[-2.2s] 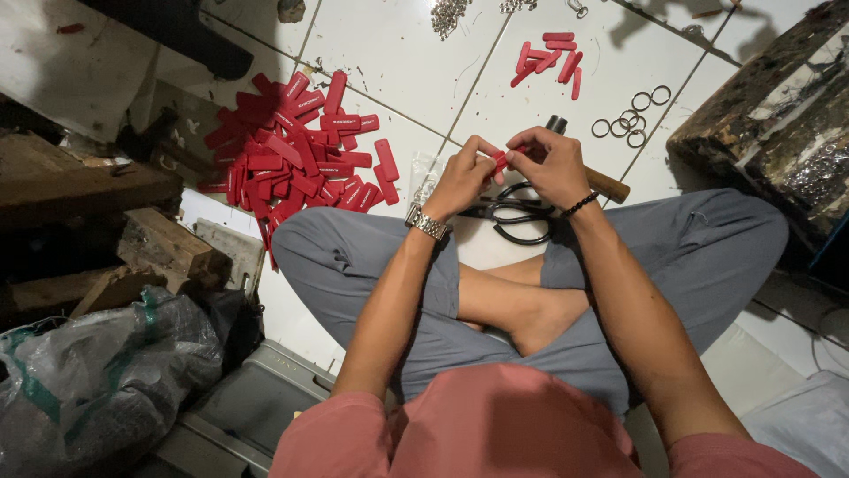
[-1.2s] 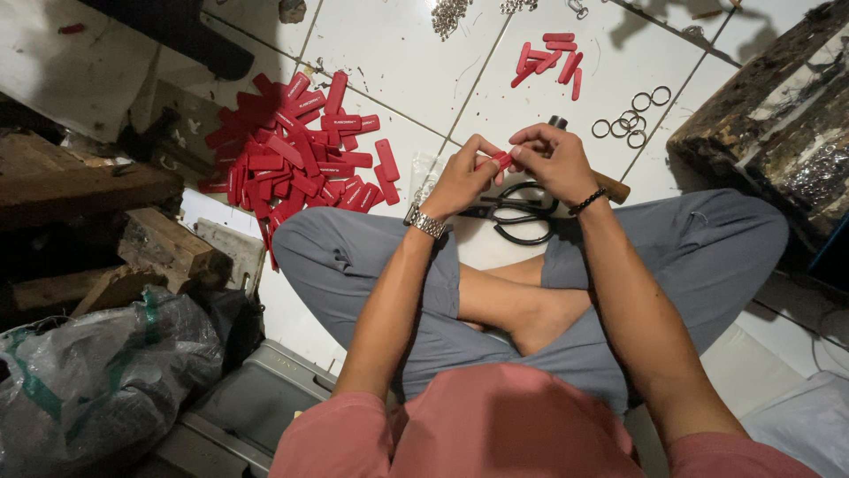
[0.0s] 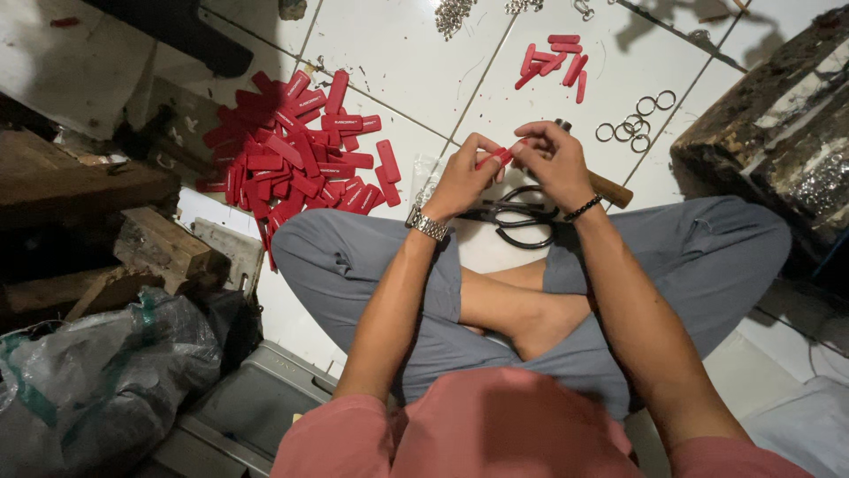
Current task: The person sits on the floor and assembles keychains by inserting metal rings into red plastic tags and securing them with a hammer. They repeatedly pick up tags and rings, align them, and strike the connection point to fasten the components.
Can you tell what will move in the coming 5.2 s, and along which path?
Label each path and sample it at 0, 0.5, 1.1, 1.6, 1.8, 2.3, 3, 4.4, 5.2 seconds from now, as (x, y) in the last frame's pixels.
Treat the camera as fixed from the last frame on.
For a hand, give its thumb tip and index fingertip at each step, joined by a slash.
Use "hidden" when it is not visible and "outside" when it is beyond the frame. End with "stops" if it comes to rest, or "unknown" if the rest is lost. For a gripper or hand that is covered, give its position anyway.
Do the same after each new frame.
red keychain tag with strap: (500, 157) (444, 114) (447, 110) (492, 139) stops
left hand: (498, 160)/(499, 152) (443, 124)/(439, 120) (445, 119)/(442, 117) (488, 145)/(489, 136) (487, 147)/(488, 140) (486, 146)/(485, 139) (489, 151)/(490, 141) (495, 149)/(492, 144) (487, 146)/(490, 137)
right hand: (514, 149)/(517, 133) (480, 40)/(478, 43) (483, 29)/(485, 37) (502, 147)/(503, 140) (500, 144)/(502, 138) (491, 144)/(491, 137) (501, 144)/(508, 139) (500, 138)/(499, 137) (502, 139)/(499, 142)

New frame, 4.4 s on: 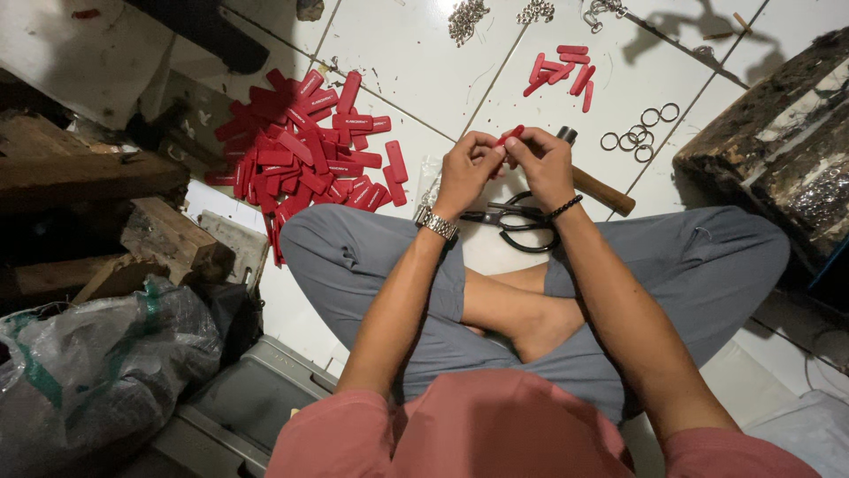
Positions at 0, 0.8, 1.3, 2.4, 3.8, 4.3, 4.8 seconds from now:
red keychain tag with strap: (504, 141) (500, 140) (500, 138) (491, 133) (494, 132) (516, 152) (518, 162)
left hand: (502, 150)/(500, 145) (495, 147)/(498, 138) (494, 142)/(494, 142) (487, 133)/(480, 136) (487, 134)/(480, 136) (506, 148)/(509, 145) (509, 164)/(510, 161)
right hand: (508, 140)/(507, 139) (510, 141)/(506, 144) (505, 145)/(503, 149) (499, 134)/(503, 145) (498, 135)/(505, 131) (521, 152)/(519, 145) (524, 158)/(522, 160)

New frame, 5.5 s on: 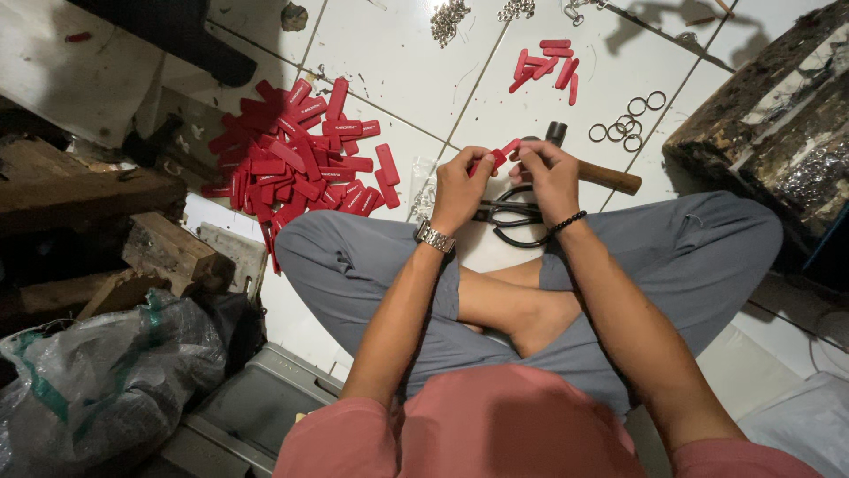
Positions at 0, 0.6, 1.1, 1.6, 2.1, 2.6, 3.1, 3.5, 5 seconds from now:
small metal swivel clasp: hidden hidden hidden hidden (557, 74) (560, 154) (530, 160) (527, 161) hidden
left hand: (490, 158)/(495, 159) (495, 159)/(498, 162) (490, 157)/(495, 157) (490, 155)/(494, 157) (490, 150)/(496, 151) (503, 166)/(508, 169) (507, 172)/(508, 173) (506, 170)/(508, 171) (507, 166)/(515, 177)
right hand: (521, 150)/(516, 150) (617, 113)/(617, 111) (633, 108)/(641, 106) (573, 25)/(583, 11) (561, 77)/(556, 81) (562, 160)/(569, 165) (530, 163)/(534, 160) (533, 162)/(527, 159) (521, 167)/(521, 158)

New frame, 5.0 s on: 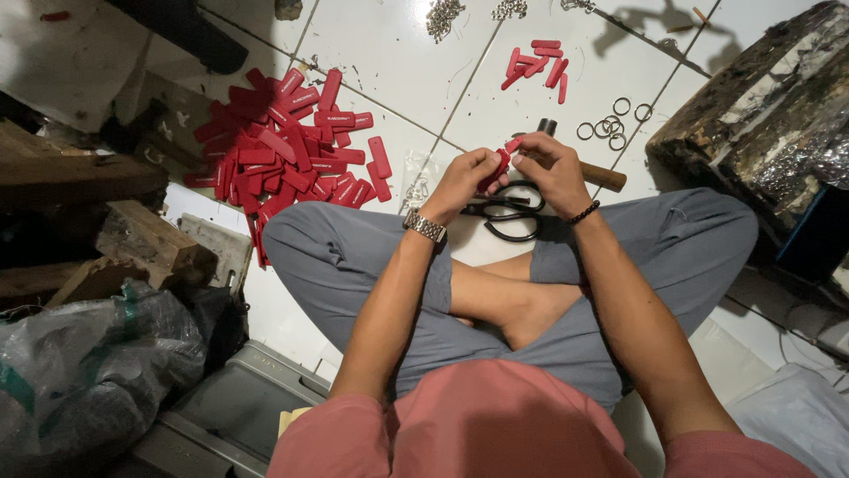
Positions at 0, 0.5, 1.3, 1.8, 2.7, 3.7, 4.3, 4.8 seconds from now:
metal key ring: (621, 106) (621, 106) (621, 106) (622, 107) (518, 135) hidden hidden hidden
left hand: (499, 156)/(506, 168) (496, 158)/(509, 165) (491, 157)/(493, 170) (486, 150)/(488, 165) (492, 154)/(500, 163) (491, 153)/(500, 164) (486, 156)/(492, 167) (489, 161)/(495, 177)
right hand: (513, 158)/(512, 149) (509, 160)/(507, 153) (504, 158)/(500, 154) (627, 104)/(625, 97) (521, 129)/(513, 129) (511, 144)/(506, 140) (505, 150)/(501, 152) (498, 163)/(501, 154)

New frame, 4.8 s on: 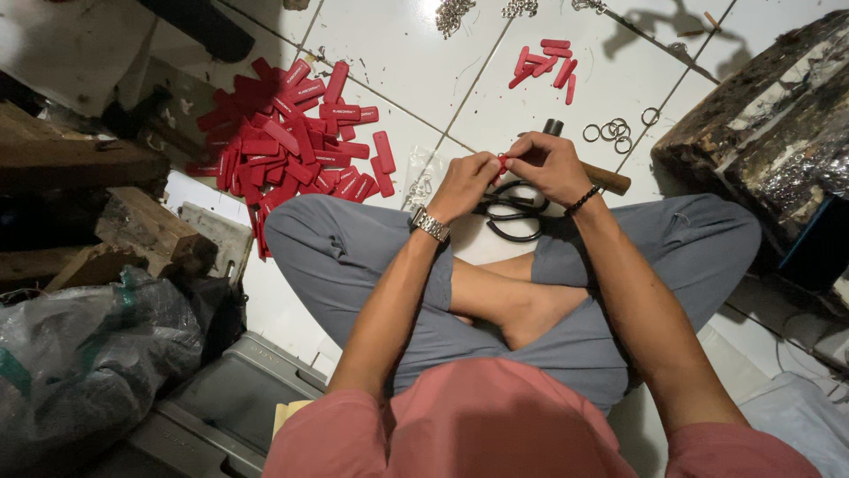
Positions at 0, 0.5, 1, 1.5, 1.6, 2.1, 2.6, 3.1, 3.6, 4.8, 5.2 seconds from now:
red keychain tag with strap: (503, 162) (502, 159) (503, 158) (506, 167) (505, 169) (505, 167) (493, 127) stops
left hand: (497, 161)/(503, 178) (498, 162)/(502, 169) (499, 160)/(503, 169) (500, 170)/(503, 177) (497, 170)/(500, 178) (498, 169)/(502, 177) (488, 126)/(489, 127) (488, 122)/(478, 121) stops
right hand: (505, 163)/(509, 154) (506, 161)/(510, 152) (507, 160)/(509, 150) (509, 174)/(508, 162) (509, 179)/(509, 167) (510, 169)/(509, 159) (497, 128)/(495, 120) (500, 121)/(510, 114) stops

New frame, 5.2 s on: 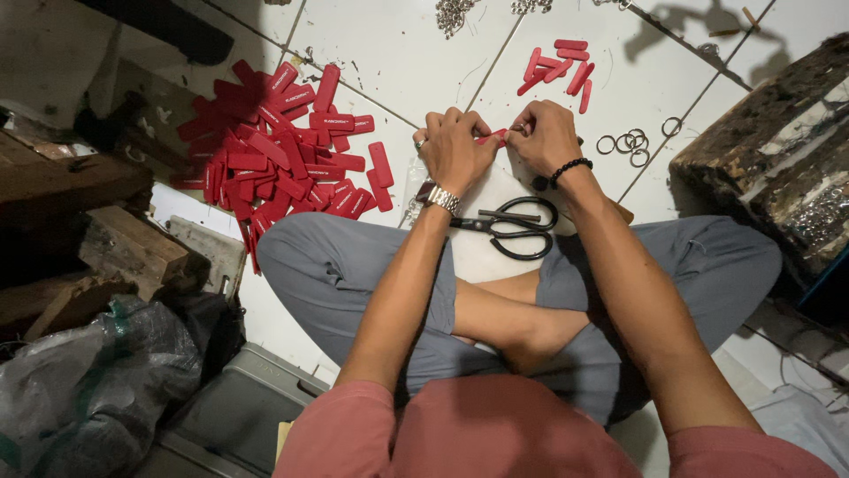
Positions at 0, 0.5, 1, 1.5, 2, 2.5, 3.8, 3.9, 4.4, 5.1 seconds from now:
right hand: (511, 134)/(518, 132) (512, 135)/(518, 130) (513, 137)/(518, 132) (512, 136)/(519, 133) (545, 67)/(541, 79) (551, 12)/(552, 17) (513, 139)/(509, 134) (516, 139)/(513, 136) (510, 140)/(511, 136) (508, 137)/(507, 133)

